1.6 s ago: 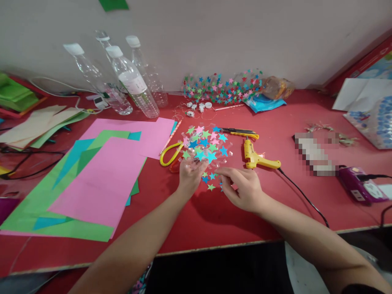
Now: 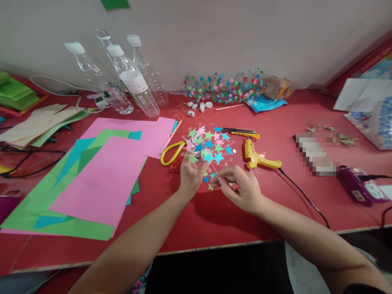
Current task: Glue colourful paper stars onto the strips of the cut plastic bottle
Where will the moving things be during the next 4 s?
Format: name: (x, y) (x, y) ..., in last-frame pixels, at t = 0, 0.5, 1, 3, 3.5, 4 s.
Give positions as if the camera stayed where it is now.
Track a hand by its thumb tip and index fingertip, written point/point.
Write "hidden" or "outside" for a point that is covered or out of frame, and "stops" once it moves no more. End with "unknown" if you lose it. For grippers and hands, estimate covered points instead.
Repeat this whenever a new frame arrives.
right hand: (221, 182)/(218, 179) (219, 182)/(215, 175) (224, 181)/(220, 174) (227, 174)/(223, 167) (235, 168)/(232, 157) (238, 147)/(239, 139)

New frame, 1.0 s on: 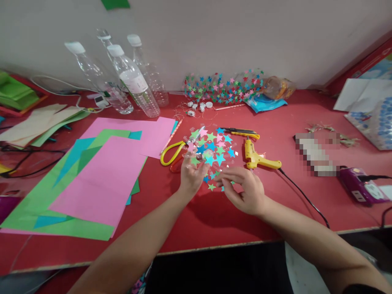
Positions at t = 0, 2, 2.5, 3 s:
right hand: (225, 182)/(221, 174) (228, 174)/(223, 167) (235, 168)/(232, 157) (238, 148)/(239, 139)

